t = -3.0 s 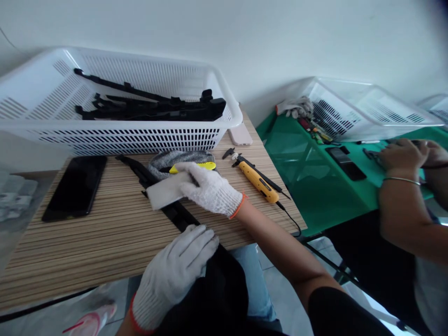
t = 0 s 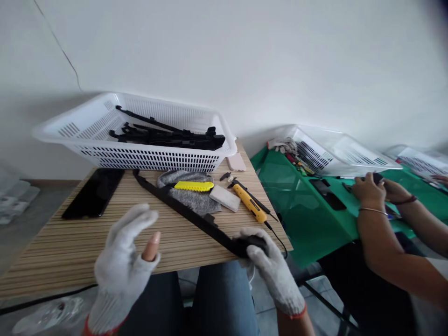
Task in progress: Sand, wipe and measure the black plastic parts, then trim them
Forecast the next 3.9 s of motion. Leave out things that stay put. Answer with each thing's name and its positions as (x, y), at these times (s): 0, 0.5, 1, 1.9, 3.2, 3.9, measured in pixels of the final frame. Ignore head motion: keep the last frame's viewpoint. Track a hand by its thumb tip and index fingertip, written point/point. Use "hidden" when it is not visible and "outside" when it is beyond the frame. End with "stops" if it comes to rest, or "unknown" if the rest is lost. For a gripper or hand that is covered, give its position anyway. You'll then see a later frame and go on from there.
long black plastic part: (196, 219) (217, 242) (222, 213) (228, 180) stops
yellow corded rotary tool: (248, 203) (248, 203) (248, 200) (268, 217) (243, 216) (278, 202)
left hand: (155, 230)/(153, 214) (155, 257)/(156, 235) unknown
right hand: (244, 246)/(240, 235) (298, 218)/(280, 209) (249, 208)/(255, 202) (262, 229)/(263, 236) (239, 229)/(237, 225) (271, 212)/(273, 216)

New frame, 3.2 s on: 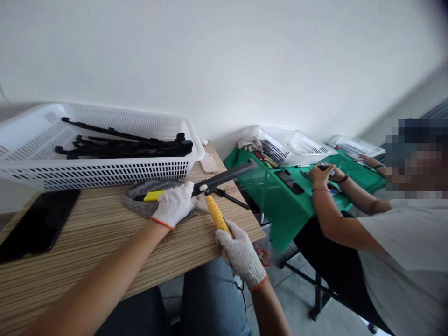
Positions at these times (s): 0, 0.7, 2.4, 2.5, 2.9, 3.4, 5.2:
yellow corded rotary tool: (218, 217) (247, 198) hidden (234, 204) (255, 192) (242, 197) hidden
right hand: (215, 230)/(214, 227) (243, 208)/(246, 211) unknown

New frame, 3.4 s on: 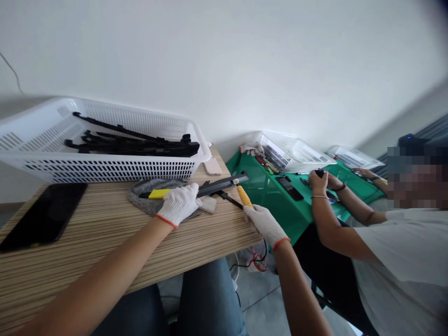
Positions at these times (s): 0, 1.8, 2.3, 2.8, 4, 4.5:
yellow corded rotary tool: (246, 200) hidden hidden (237, 205) hidden (242, 201)

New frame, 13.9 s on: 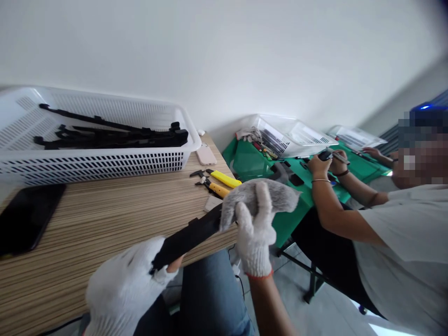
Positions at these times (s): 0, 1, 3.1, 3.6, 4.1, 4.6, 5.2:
long black plastic part: (218, 217) (217, 257) (209, 233) (205, 230) (206, 231) (201, 256) (197, 251)
grey cloth: (258, 198) (288, 216) hidden (263, 229) (260, 220) (164, 245) (199, 244)
left hand: (174, 246)/(160, 250) (141, 301)/(143, 289) (138, 221)/(135, 225) (140, 225)/(137, 225) (139, 224)/(131, 229) (144, 238)/(143, 239) (145, 239)/(144, 237)
right hand: (240, 202)/(258, 187) (286, 187)/(278, 194) unknown

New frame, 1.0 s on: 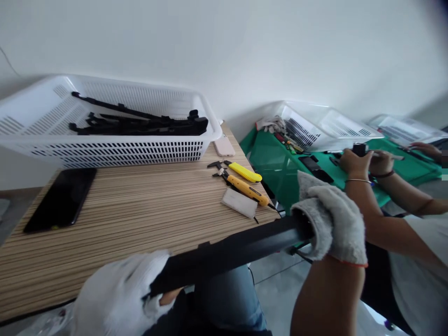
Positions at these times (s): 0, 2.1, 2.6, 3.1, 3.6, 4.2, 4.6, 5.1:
long black plastic part: (234, 250) (225, 225) (222, 222) (223, 223) (216, 246) (212, 240) (216, 241) (213, 226)
grey cloth: (315, 217) hidden (284, 227) (281, 218) (182, 232) (215, 234) (174, 217) (178, 217)
left hand: (162, 282)/(163, 270) (157, 207)/(154, 210) (159, 210)/(157, 210) (158, 209)/(151, 213) (163, 223)/(161, 223) (163, 224)/(162, 222) (166, 220)/(166, 218) (164, 222)/(163, 216)

